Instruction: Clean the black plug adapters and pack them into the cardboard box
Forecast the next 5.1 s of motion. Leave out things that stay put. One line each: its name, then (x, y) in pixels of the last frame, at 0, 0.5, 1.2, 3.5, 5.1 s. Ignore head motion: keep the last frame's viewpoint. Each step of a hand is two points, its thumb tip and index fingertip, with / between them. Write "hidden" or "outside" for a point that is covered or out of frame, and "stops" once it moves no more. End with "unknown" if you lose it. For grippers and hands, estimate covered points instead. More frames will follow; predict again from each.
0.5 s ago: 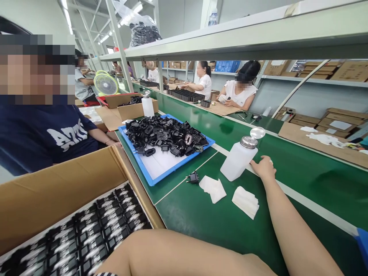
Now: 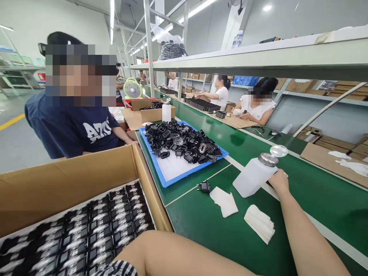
right hand: (265, 168)/(271, 167) (347, 155)/(288, 142) (187, 199)/(191, 183) unknown

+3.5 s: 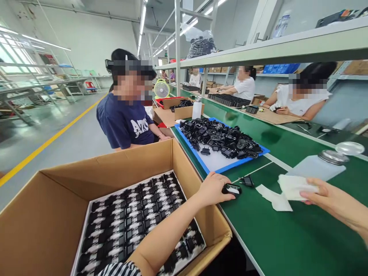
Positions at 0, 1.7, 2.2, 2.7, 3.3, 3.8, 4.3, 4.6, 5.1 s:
black two-pin plug cap: (247, 182) (247, 182) (247, 182) (247, 182) (247, 182) (238, 166) (234, 180) (228, 181) (233, 184)

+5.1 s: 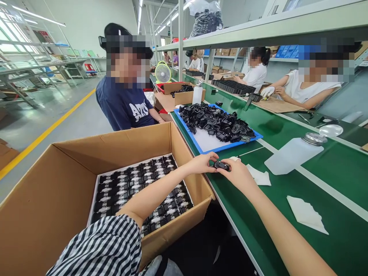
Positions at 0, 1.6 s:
left hand: (217, 172)/(218, 159) (215, 175)/(216, 169)
right hand: (219, 168)/(218, 162) (224, 174)/(220, 171)

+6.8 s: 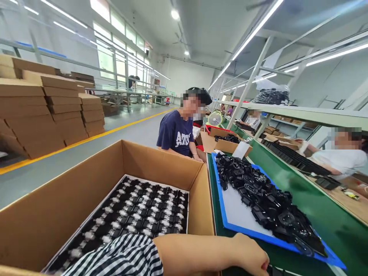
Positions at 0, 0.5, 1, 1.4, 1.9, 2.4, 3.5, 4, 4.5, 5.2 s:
black adapter body: hidden hidden outside (257, 272) (254, 268) (258, 269) (248, 262) (246, 257) (256, 275) (260, 275)
left hand: outside/(261, 275) outside/(260, 275) outside/(252, 273) outside/(253, 264) outside/(251, 268) outside/(256, 269) outside/(250, 272) outside/(247, 271) outside outside

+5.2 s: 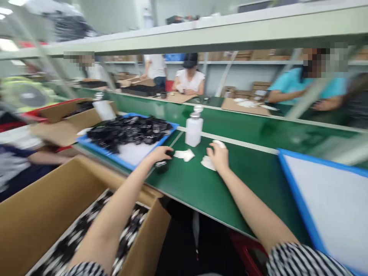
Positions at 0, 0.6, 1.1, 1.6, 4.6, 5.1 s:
black two-pin plug cap: (170, 153) (170, 152) (171, 152) (164, 161) hidden hidden

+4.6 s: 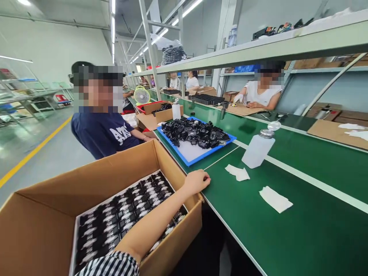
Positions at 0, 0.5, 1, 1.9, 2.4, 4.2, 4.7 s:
translucent pump bottle with metal lid: (258, 150) (258, 150) (258, 150) (258, 150) (258, 150) (258, 149) (245, 155)
white cleaning wipe: (237, 172) (237, 172) (237, 172) (235, 162) (232, 165) (226, 160) (223, 159)
left hand: (209, 179)/(208, 180) (208, 179)/(208, 181) (225, 174)/(223, 172) (229, 151)/(239, 155) (233, 154)/(234, 159) (225, 158)/(227, 155) (222, 157)/(226, 154)

